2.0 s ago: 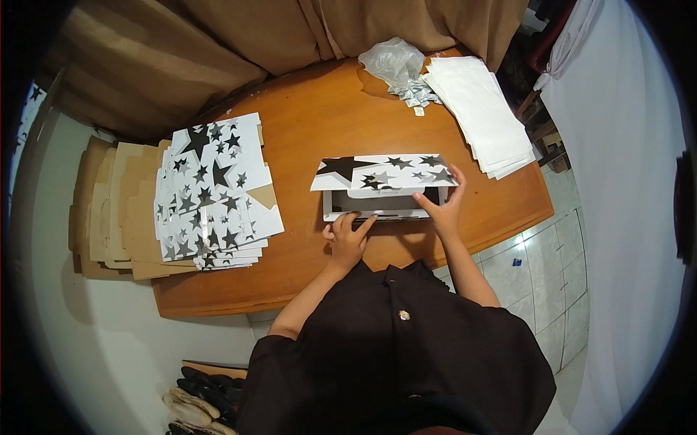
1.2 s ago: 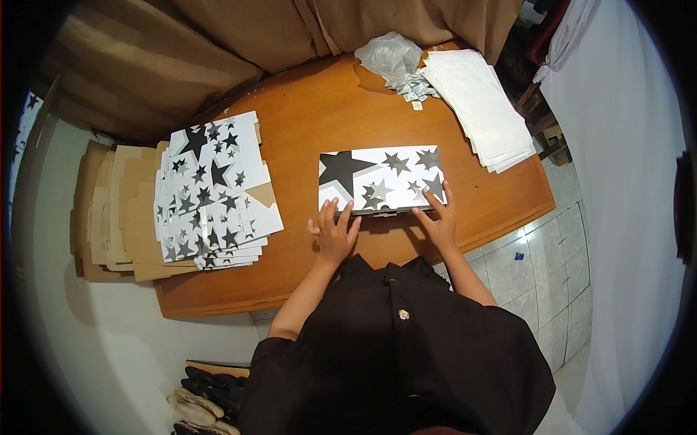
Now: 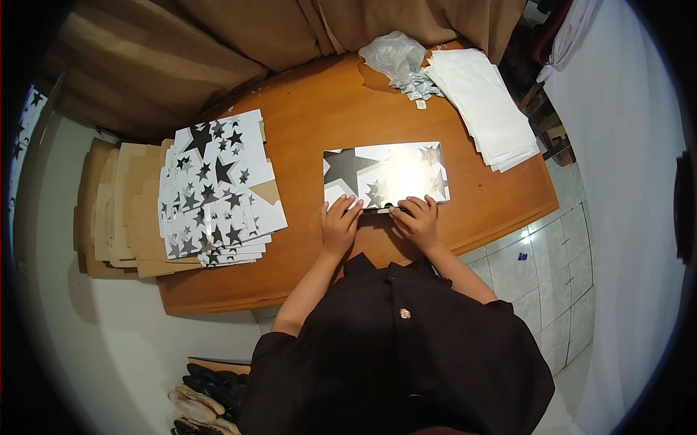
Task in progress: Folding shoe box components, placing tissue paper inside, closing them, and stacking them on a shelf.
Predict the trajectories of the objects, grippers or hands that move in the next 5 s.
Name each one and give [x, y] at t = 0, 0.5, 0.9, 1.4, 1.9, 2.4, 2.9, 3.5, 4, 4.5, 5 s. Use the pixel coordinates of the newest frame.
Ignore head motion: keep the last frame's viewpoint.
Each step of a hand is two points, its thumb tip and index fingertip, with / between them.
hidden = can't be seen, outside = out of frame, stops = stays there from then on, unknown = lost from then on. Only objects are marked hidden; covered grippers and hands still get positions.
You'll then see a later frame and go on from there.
star-patterned shoe box: [386, 176] [384, 174] [386, 173] [381, 173] [376, 185] [326, 224] [197, 431] hidden hidden hidden hidden
left hand: [359, 214]/[361, 203] [364, 213]/[362, 201] [377, 211]/[369, 196] [366, 216]/[358, 203] [402, 234]/[381, 220] [358, 272]/[316, 262] outside unknown
right hand: [394, 218]/[394, 212] [395, 215]/[392, 207] [395, 205]/[397, 194] [433, 141]/[432, 133] [435, 164]/[431, 163] [394, 243]/[388, 220] [288, 400]/[259, 385] unknown

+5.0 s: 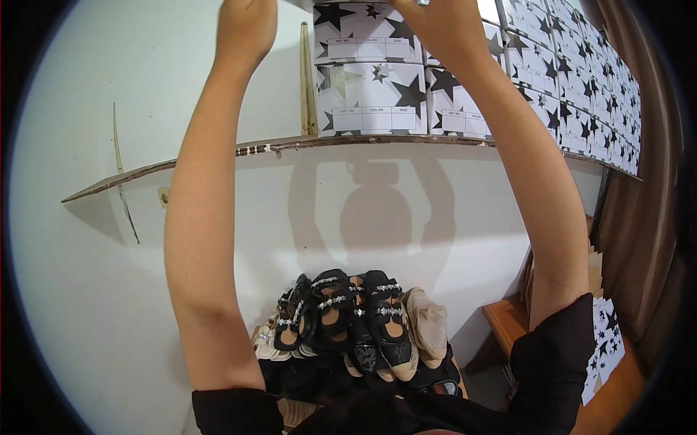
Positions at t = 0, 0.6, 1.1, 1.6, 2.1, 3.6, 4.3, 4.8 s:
star-patterned shoe box: [606, 343] [606, 343] [606, 343] [606, 343] [606, 343] [606, 343] [604, 337] [625, 354]
left hand: outside outside [334, 10]/[308, 2] [306, 35]/[286, 12] [323, 364]/[326, 353] [559, 404]/[569, 396] [580, 383]/[590, 374] [612, 330]/[608, 332]
right hand: outside [388, 7]/outside [377, 21]/outside [431, 118]/[433, 85] [450, 305]/[466, 293] [566, 416]/[583, 409] [594, 396]/[596, 393] unknown

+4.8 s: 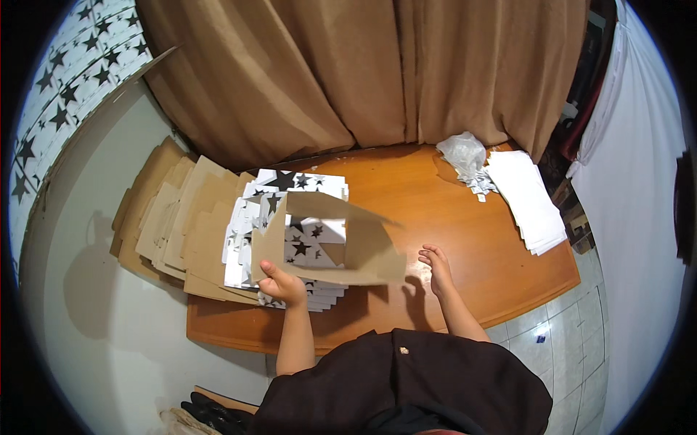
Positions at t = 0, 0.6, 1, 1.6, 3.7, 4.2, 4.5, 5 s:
star-patterned shoe box: [325, 239] [412, 253] [415, 243] [424, 285] [430, 254] [428, 268] [429, 264] [418, 272]
left hand: [261, 263]/[267, 254] [335, 245]/[341, 235] [333, 234]/[342, 229] [341, 237]/[345, 235] [399, 248]/[400, 235] [411, 314]/[420, 252] [421, 282]/[420, 230] [408, 304]/[408, 280]
right hand: [427, 252]/[423, 248] [444, 247]/[425, 252] [459, 224]/[446, 235] [466, 243]/[455, 247] [463, 267]/[479, 247] [469, 291]/[473, 264] [473, 289]/[480, 265] [463, 290]/[462, 275]

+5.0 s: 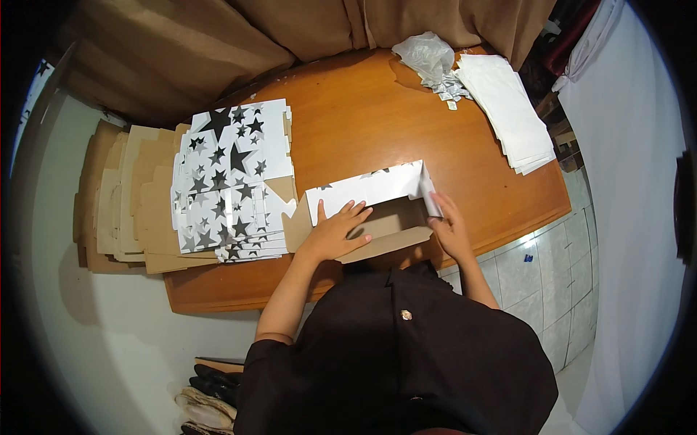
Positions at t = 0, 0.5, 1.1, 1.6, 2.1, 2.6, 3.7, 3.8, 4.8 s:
star-patterned shoe box: [366, 212] [357, 216] [352, 222] [367, 218] [365, 215] [358, 227] [501, 198] [498, 192] [512, 156]
left hand: [370, 241]/[368, 210] [352, 228]/[356, 211] [328, 223]/[291, 197] [332, 220]/[302, 202] [342, 229]/[303, 204] [333, 248]/[309, 224] [473, 238]/[494, 239] [465, 243]/[484, 242] [400, 208]/[397, 187]
right hand: [435, 219]/[433, 200] [418, 224]/[419, 219] [416, 226]/[418, 198] [414, 225]/[431, 193] [411, 222]/[413, 212] [415, 213]/[421, 195] [509, 164]/[509, 162] [511, 164]/[509, 170] [478, 195]/[482, 174]

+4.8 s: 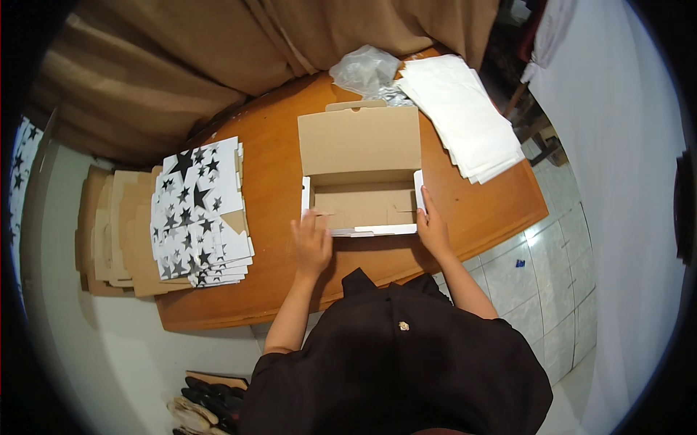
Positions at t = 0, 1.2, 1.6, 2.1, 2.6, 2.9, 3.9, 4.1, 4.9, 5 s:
star-patterned shoe box: [362, 187] [338, 169] [326, 167] [326, 167] [326, 167] [326, 167] [326, 167] [326, 167] [331, 161] [332, 160]
white tissue paper sheet: [461, 114] [458, 113] [449, 128] [442, 149] [367, 160] [336, 191] [357, 200] [351, 186] [351, 187] [353, 197]
left hand: [334, 233]/[325, 214] [304, 211]/[297, 197] [351, 202]/[349, 189] [399, 192]/[399, 186] [336, 179]/[331, 156] [290, 220]/[295, 196] [307, 165]/[299, 168] [310, 164]/[301, 167] [360, 205]/[373, 192] [363, 208]/[376, 195]
right hand: [421, 212]/[424, 189] [459, 173]/[461, 174] [439, 182]/[440, 180] [438, 192]/[435, 186] [421, 233]/[438, 187] [392, 216]/[395, 183] [390, 164]/[396, 167] [387, 165]/[395, 169] [385, 158]/[394, 144] [387, 157]/[392, 146]

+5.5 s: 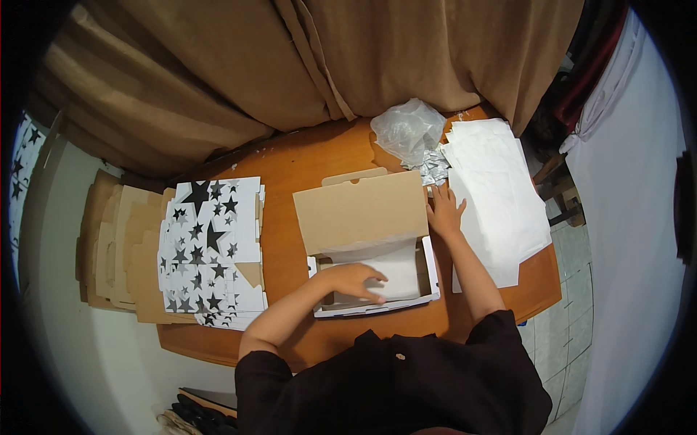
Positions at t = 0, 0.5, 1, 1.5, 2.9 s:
star-patterned shoe box: [368, 248] [368, 248] [368, 248] [368, 248] [369, 273]
small white silica gel packet: [431, 194] [435, 211] [438, 231] hidden hidden
left hand: [380, 299]/[384, 283] [361, 290]/[360, 286] [354, 252]/[360, 232] [364, 291]/[366, 282] [361, 311]/[369, 303]
right hand: [429, 205]/[435, 195] [432, 218]/[431, 216] [449, 222]/[444, 222] [391, 258]/[389, 251] [403, 290]/[435, 252]

